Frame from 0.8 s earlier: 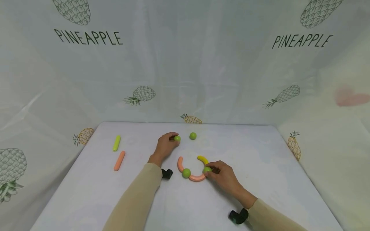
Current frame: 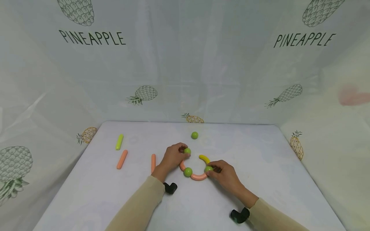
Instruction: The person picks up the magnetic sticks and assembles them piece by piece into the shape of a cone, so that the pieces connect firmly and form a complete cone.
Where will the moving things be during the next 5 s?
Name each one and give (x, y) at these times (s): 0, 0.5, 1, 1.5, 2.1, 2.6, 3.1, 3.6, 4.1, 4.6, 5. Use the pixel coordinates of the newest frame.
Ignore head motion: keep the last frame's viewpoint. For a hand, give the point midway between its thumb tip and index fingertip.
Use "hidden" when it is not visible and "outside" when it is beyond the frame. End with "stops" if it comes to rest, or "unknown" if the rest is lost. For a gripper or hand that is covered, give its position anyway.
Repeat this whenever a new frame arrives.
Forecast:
green magnetic ball: (187, 151) (188, 154) (192, 156) (192, 155) (196, 157) (196, 156) (193, 154) stops
left hand: (190, 153) (190, 156) (194, 157) (195, 157) (198, 158) (197, 157) (195, 156) (188, 153) (154, 151) (154, 164) (151, 162)
right hand: (208, 172) (208, 172) (209, 172) (210, 163) (210, 163) (209, 161) (211, 165) (211, 168) (211, 165) stops

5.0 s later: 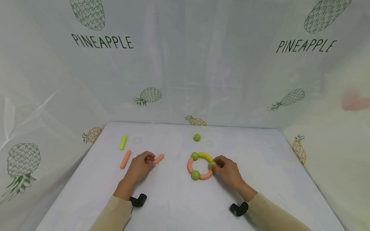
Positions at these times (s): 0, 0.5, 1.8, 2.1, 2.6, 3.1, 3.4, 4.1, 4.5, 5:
straight pink magnetic stick: (158, 160) (155, 157) (173, 144) (181, 143) (189, 146) (190, 148) (192, 148) (193, 147) (197, 147) (203, 145)
left hand: (154, 163) (153, 160) (174, 147) (182, 146) (190, 148) (192, 152) (194, 153) (189, 157) (189, 164) (187, 164)
right hand: (214, 166) (213, 166) (209, 167) (208, 167) (208, 167) (208, 167) (208, 168) (207, 169) (206, 171) (206, 172)

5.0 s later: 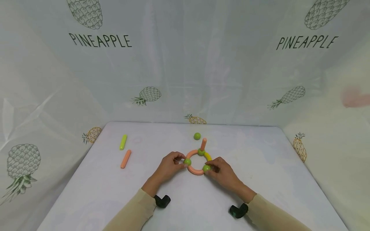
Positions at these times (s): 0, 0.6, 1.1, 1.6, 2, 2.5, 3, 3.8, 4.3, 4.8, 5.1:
straight pink magnetic stick: (126, 158) (126, 158) (122, 157) (118, 156) (122, 158) (127, 154) (126, 151) (124, 158) (122, 159) (124, 156) (133, 152)
straight lime magnetic stick: (123, 142) (123, 142) (123, 142) (123, 142) (135, 144) (135, 143) (139, 146) stops
left hand: (187, 163) (161, 155) (129, 154) (117, 161) (115, 163) (126, 155) (125, 150) (120, 161) (118, 163) (122, 158) (132, 155)

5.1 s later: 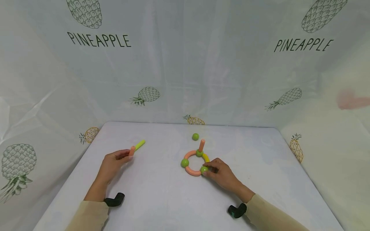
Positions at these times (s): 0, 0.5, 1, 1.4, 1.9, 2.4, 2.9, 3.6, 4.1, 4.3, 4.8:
straight pink magnetic stick: (202, 146) (202, 146) (202, 146) (202, 146) (202, 146) (202, 146) (202, 146) (202, 149) (203, 150) (203, 151) (205, 154)
straight pink magnetic stick: (131, 153) (162, 150) (177, 152) (184, 154) (187, 155) (187, 156) (187, 156) (183, 152) (184, 150) (184, 149) (188, 147)
left hand: (130, 155) (161, 153) (178, 155) (186, 157) (188, 159) (188, 159) (187, 159) (183, 159) (182, 155) (181, 155) (159, 147)
right hand: (204, 172) (204, 172) (204, 172) (204, 172) (204, 172) (204, 172) (204, 172) (198, 178) (206, 158) stops

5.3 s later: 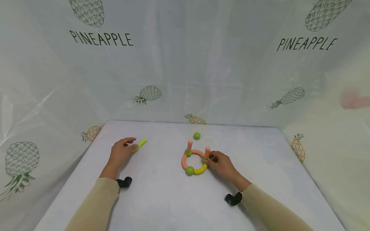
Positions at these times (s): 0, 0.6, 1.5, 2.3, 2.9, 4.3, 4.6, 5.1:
green magnetic ball: (205, 160) (204, 160) (204, 160) (203, 161) (204, 160) (200, 167) stops
straight pink magnetic stick: (207, 153) (207, 153) (207, 153) (207, 153) (207, 153) (203, 160) stops
straight lime magnetic stick: (139, 145) (140, 144) (142, 143) (166, 150) (188, 161) (182, 158) stops
left hand: (134, 143) (135, 147) (138, 146) (166, 154) (190, 165) (182, 164) stops
right hand: (207, 161) (207, 160) (206, 160) (206, 161) (206, 162) (203, 170) (203, 170) (208, 164)

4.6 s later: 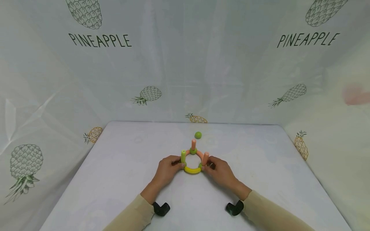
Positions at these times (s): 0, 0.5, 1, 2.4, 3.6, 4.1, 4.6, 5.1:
green magnetic ball: (198, 135) (198, 135) (198, 135) (199, 133) (194, 137) (194, 139) (193, 142) (193, 143)
right hand: (204, 169) (209, 164) (208, 143) (200, 134) (196, 139) (195, 141) (194, 144) (193, 146)

